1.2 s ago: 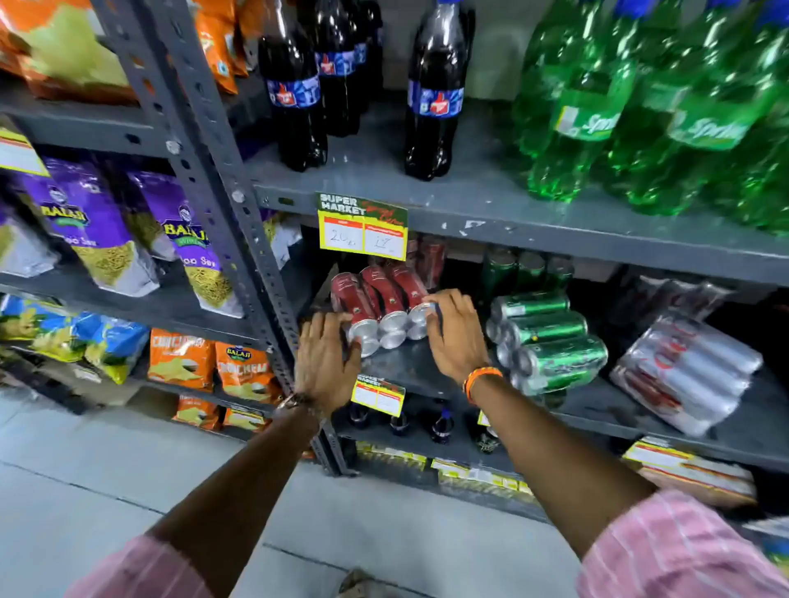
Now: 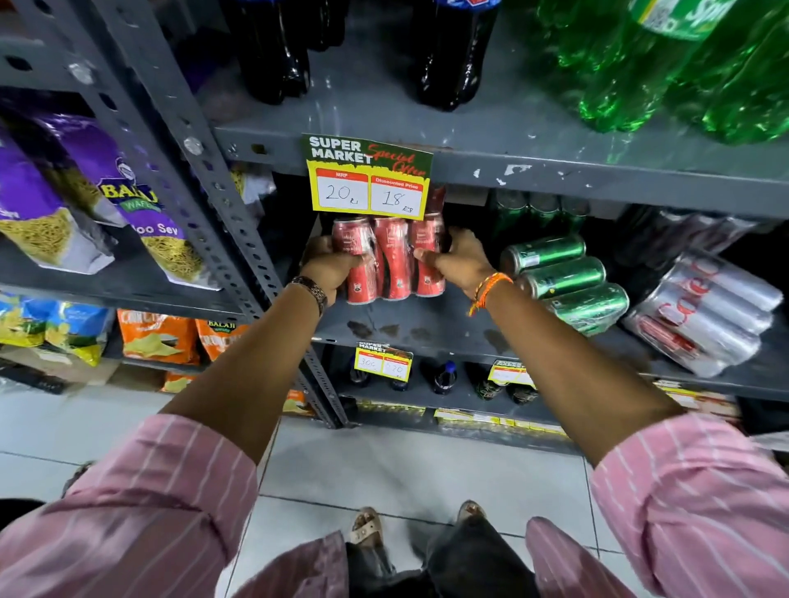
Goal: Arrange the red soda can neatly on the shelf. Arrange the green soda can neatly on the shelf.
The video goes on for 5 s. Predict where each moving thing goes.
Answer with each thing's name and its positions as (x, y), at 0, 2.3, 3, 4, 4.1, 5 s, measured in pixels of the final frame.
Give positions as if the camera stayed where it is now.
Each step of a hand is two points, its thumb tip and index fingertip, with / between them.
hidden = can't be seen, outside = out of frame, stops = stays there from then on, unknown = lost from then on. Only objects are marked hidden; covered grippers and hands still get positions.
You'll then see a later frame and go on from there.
six-pack of red soda cans: (390, 258) (396, 280) (394, 270) (384, 266) stops
left hand: (370, 261)/(359, 247) (388, 223)/(378, 228) (357, 260)/(345, 260) (558, 247)/(530, 235) (553, 247)/(524, 235) (535, 319)/(502, 291)
right hand: (412, 255)/(426, 244) (433, 310)/(418, 274) (466, 266)/(436, 234) (594, 277)/(606, 305) (589, 275)/(598, 304) (599, 314)/(602, 284)

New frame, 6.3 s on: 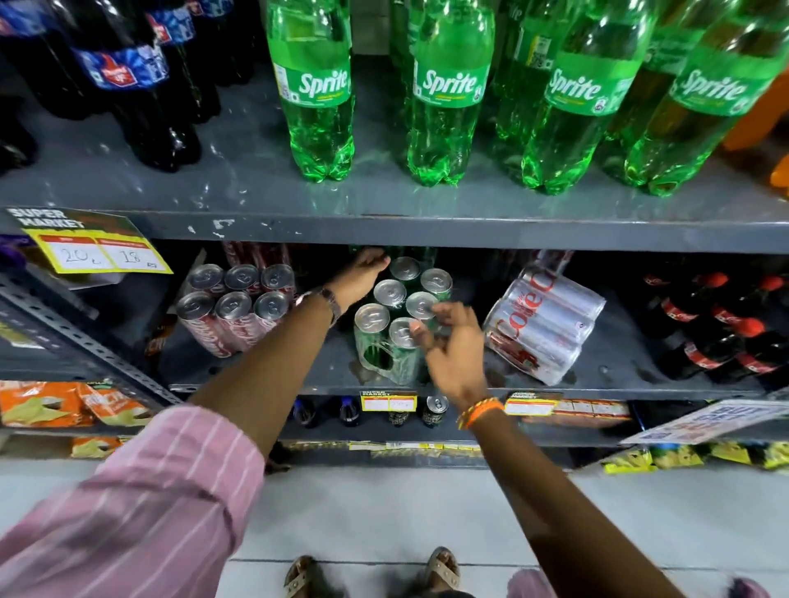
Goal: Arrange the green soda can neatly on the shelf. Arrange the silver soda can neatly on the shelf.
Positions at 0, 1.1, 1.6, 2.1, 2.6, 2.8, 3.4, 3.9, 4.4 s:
left hand: (388, 260)/(386, 258) (356, 306)/(344, 309) (471, 338)/(467, 324) (535, 324)/(535, 326) (550, 313)/(544, 315) (554, 312)/(547, 305) (543, 357)/(520, 326) (535, 285)/(551, 279) (554, 326)/(547, 327)
right hand: (414, 325)/(429, 311) (465, 306)/(430, 277) (588, 283)/(585, 269) (560, 282)/(563, 277) (575, 299)/(584, 301) (587, 298)/(590, 297) (590, 355)/(607, 325) (602, 332)/(620, 302) (600, 295)/(605, 297)

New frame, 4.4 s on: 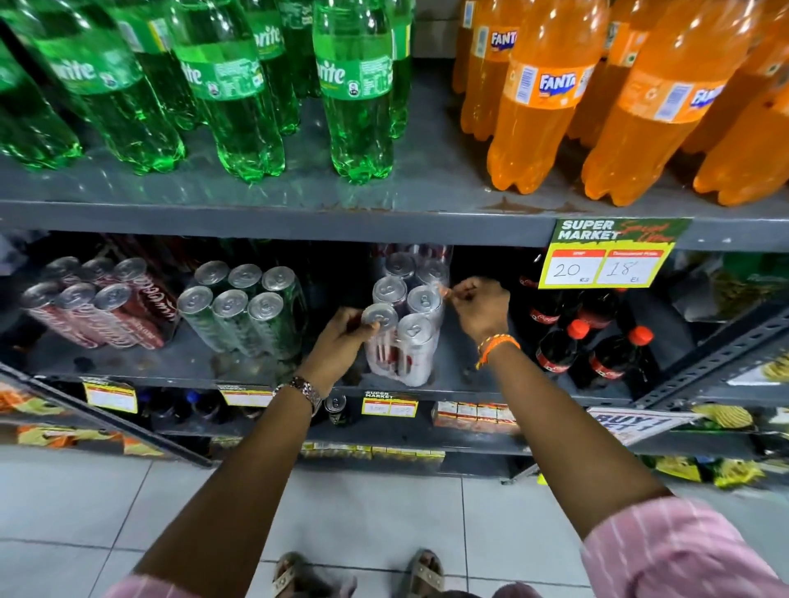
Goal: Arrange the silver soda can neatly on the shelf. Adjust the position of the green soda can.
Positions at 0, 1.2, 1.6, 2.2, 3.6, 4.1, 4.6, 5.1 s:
six-pack of green soda cans: (242, 309) (242, 309) (242, 309) (242, 309) (242, 309) (242, 309) (240, 320) (231, 327)
left hand: (376, 323)/(374, 324) (372, 306)/(360, 302) (373, 311)/(359, 316) (364, 314)/(355, 317) (373, 357)/(365, 337) (176, 325)/(159, 314) (194, 315)/(192, 320) (180, 334)/(180, 337)
right hand: (446, 294)/(454, 296) (454, 293)/(468, 290) (458, 290)/(467, 293) (468, 296)/(472, 302) (422, 346)/(454, 324) (267, 336)/(296, 307) (251, 329)/(273, 314) (246, 343)/(272, 331)

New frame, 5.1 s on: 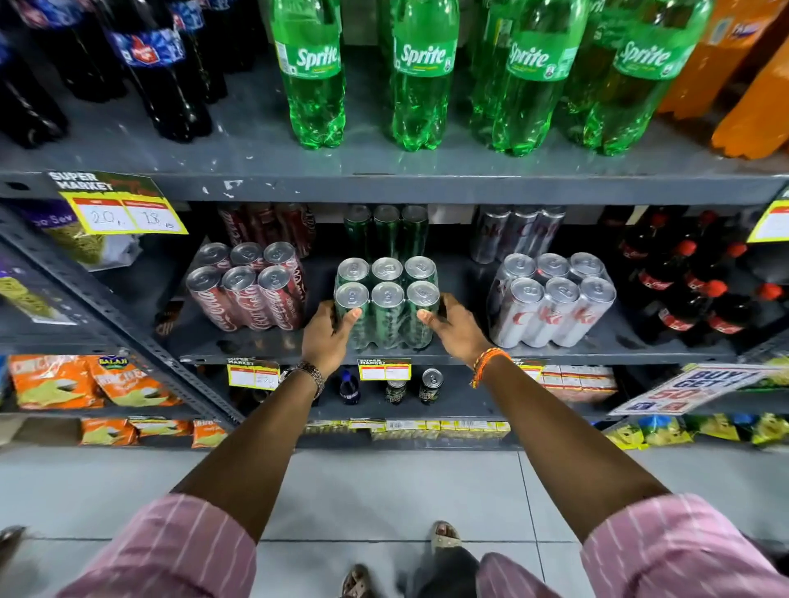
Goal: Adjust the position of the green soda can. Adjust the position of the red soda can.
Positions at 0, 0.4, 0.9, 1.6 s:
left hand: (358, 307)/(343, 313) (314, 308)/(312, 299) (218, 302)/(211, 294) (194, 315)/(195, 310)
right hand: (418, 313)/(428, 304) (415, 301)/(450, 265) (269, 306)/(288, 284) (266, 319)/(278, 314)

